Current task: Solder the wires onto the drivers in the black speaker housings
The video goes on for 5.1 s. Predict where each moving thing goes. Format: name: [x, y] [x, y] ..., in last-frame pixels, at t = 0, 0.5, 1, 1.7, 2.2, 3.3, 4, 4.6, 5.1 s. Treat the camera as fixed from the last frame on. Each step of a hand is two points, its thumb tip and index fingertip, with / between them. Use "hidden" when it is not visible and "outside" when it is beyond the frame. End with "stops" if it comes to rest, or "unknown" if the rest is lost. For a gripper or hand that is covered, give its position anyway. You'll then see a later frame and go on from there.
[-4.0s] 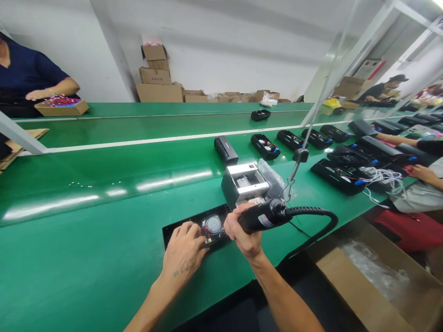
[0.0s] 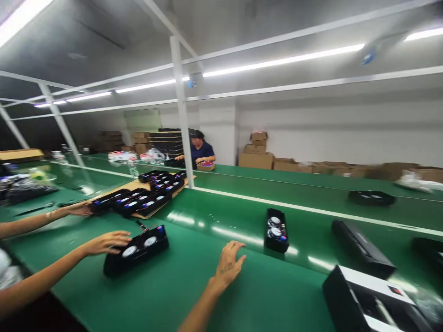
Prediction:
black speaker housing with two drivers: [137, 250] [138, 252] [237, 299] [271, 324] [269, 323] [266, 303] [265, 302] [270, 308] [269, 328]
left hand: [242, 256]/[244, 244] [130, 274]/[134, 268] outside/[273, 307] [231, 295]/[236, 291] [246, 320]/[257, 307] [252, 310]/[257, 288] [252, 311]/[255, 291] [247, 328]/[254, 312] [239, 331]/outside

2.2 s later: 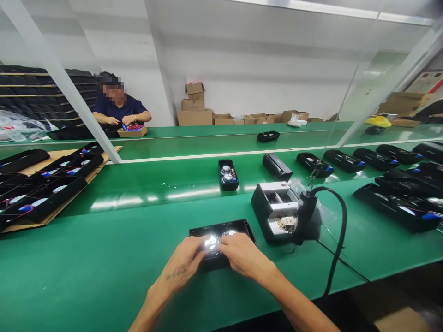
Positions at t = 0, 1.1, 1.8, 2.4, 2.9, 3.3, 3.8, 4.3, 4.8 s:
black electric screwdriver: [303, 218] [303, 218] [303, 218] [303, 218] [306, 217] [357, 220] [315, 235] [288, 233] [331, 231]
black speaker housing with two drivers: [221, 243] [218, 232] [218, 232] [221, 234] [223, 245] [223, 245] [230, 243] stops
left hand: [206, 251]/[213, 238] [210, 242]/[211, 225] [210, 242]/[210, 228] [208, 254]/[212, 242] [203, 260]/[214, 260] [207, 259]/[214, 259] [214, 259]/[224, 258] stops
right hand: [229, 250]/[220, 255] [218, 240]/[211, 230] [216, 244]/[213, 234] [225, 242]/[216, 231] [289, 217]/[300, 216] [318, 207]/[329, 206] [281, 232]/[286, 223] [257, 232]/[262, 227] [299, 225]/[308, 213]

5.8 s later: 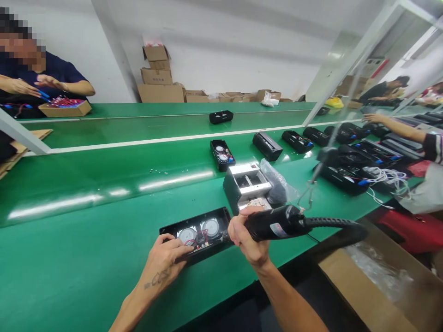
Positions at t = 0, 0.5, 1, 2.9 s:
black electric screwdriver: [271, 224] [254, 223] [244, 237] [206, 234]
right hand: [236, 223]/[243, 215] [223, 226]/[230, 221] [216, 232]/[223, 223] [176, 241]/[187, 234]

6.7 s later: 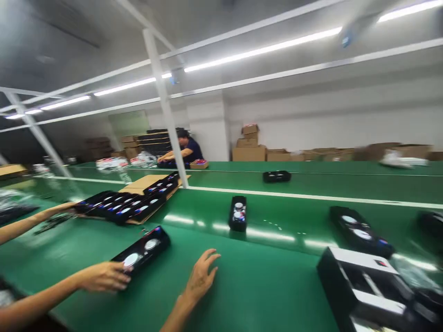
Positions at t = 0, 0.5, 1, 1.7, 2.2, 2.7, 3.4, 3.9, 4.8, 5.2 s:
black speaker housing with two drivers: [141, 253] [142, 259] [243, 306] [277, 319] [277, 319] [276, 319] [269, 300] [269, 298] [277, 312] [278, 322]
left hand: [212, 267]/[219, 257] [135, 282]/[139, 268] outside/[278, 309] [239, 316]/[243, 307] outside/[265, 324] outside/[265, 329] [260, 305]/[259, 287] [259, 306]/[259, 289] [248, 330]/[268, 309] outside

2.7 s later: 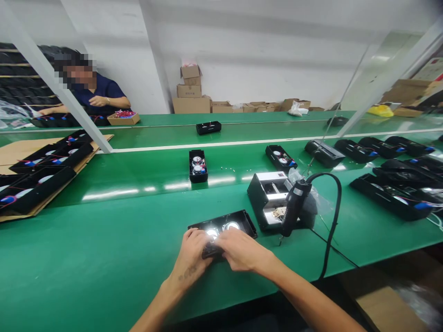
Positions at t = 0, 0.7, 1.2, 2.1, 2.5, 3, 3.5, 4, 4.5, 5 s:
black electric screwdriver: [293, 208] [293, 208] [293, 208] [293, 208] [293, 208] [319, 212] [338, 203] [304, 221] [281, 222] [347, 215]
black speaker housing with two drivers: [221, 234] [215, 225] [215, 224] [222, 230] [222, 236] [223, 234] [229, 229] stops
left hand: [209, 253]/[214, 243] [210, 231]/[209, 219] [209, 232]/[209, 221] [202, 250]/[216, 231] [207, 250]/[219, 250] [214, 250]/[218, 250] [227, 243]/[225, 245] stops
right hand: [226, 253]/[219, 252] [217, 231]/[216, 223] [216, 231]/[215, 224] [224, 250]/[213, 242] [261, 227]/[263, 220] [295, 212]/[302, 210] [296, 203]/[306, 199] [265, 221]/[272, 212] [253, 223]/[259, 218] [315, 212]/[322, 201]

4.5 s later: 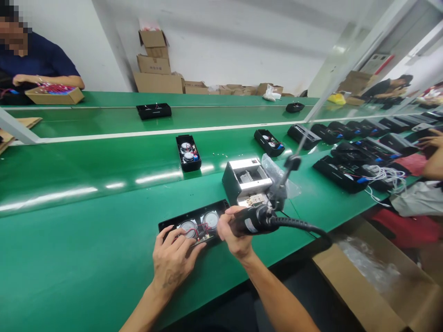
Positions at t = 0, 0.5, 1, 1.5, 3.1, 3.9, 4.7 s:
black electric screwdriver: [251, 221] [318, 212] [367, 182] [299, 197] hidden [295, 225] [220, 220]
right hand: [224, 220]/[230, 213] [286, 205]/[293, 191] [312, 174]/[326, 164] [269, 197]/[277, 186] unknown

